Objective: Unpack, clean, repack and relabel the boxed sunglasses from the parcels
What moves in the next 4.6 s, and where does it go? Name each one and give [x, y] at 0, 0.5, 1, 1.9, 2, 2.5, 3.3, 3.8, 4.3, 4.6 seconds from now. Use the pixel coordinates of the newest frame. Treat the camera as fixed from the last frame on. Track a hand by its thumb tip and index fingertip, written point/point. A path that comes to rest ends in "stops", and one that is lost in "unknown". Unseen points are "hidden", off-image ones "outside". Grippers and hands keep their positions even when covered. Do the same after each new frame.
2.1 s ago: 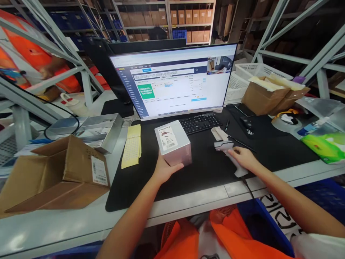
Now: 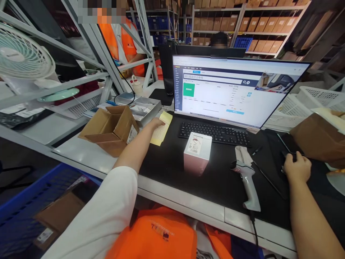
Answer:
yellow sticker sheets: [162, 128] [170, 113] [177, 120] [180, 121] [181, 120] [185, 115] [157, 101] [151, 99] [159, 128] [159, 122]
black computer mouse: [292, 160] [284, 160] stops
left hand: [170, 124]/[163, 122] [172, 116]/[171, 108] [180, 131]/[185, 118] [184, 133]/[188, 120] [184, 131]/[187, 119] [184, 130]/[188, 118] [165, 111]/[162, 98] [160, 107]/[155, 94] [165, 121]/[164, 118] [161, 119]/[156, 109]
right hand: [289, 154]/[297, 151] [216, 133]/[214, 132] [192, 123]/[194, 130] [196, 123]/[196, 130] [195, 123]/[196, 129] [195, 122]/[195, 126] [212, 140]/[211, 145] [206, 160]/[204, 144] [207, 163]/[207, 151] [207, 163]/[207, 150]

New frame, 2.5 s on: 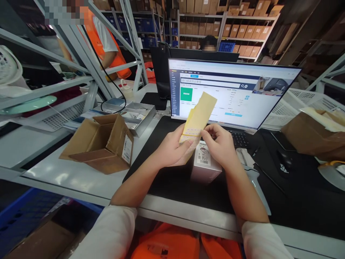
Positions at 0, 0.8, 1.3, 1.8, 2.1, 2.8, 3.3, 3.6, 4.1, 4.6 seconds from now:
yellow sticker sheets: [196, 126] [162, 111] [153, 108] [157, 136] [157, 130] [155, 135] stops
left hand: [193, 140]/[194, 126] [169, 120]/[164, 106] [161, 115]/[155, 101] [163, 127]/[160, 125] [158, 126]/[151, 115] [159, 152]/[161, 149] [161, 148]/[159, 150] [148, 142]/[147, 150] [151, 150]/[148, 153] [152, 150]/[153, 150]
right hand: [204, 131]/[203, 135] [222, 149]/[222, 154] [219, 171]/[213, 153] [218, 173]/[218, 160] [218, 173]/[217, 159] [251, 199]/[250, 176] [255, 206]/[255, 185] [249, 209]/[251, 189] [235, 205]/[236, 191] [235, 204]/[236, 190]

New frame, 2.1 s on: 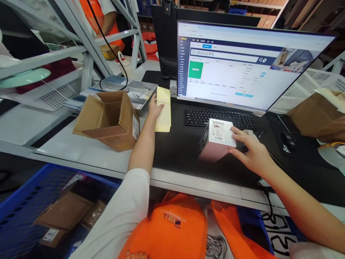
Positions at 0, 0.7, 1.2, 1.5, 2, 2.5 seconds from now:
left hand: [163, 106]/[156, 94] [166, 132]/[167, 130] [169, 127]/[167, 129] [158, 119]/[157, 128] [162, 128]/[158, 131] [163, 128]/[163, 128]
right hand: [230, 149]/[230, 136] [257, 171]/[257, 153] [259, 178]/[260, 161] [253, 180]/[256, 164] [239, 178]/[240, 166] [239, 176]/[240, 166]

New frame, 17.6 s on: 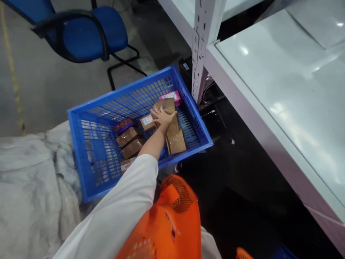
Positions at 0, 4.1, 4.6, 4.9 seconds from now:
large brown labelled parcel: [167, 115] hidden [158, 124] [158, 124]

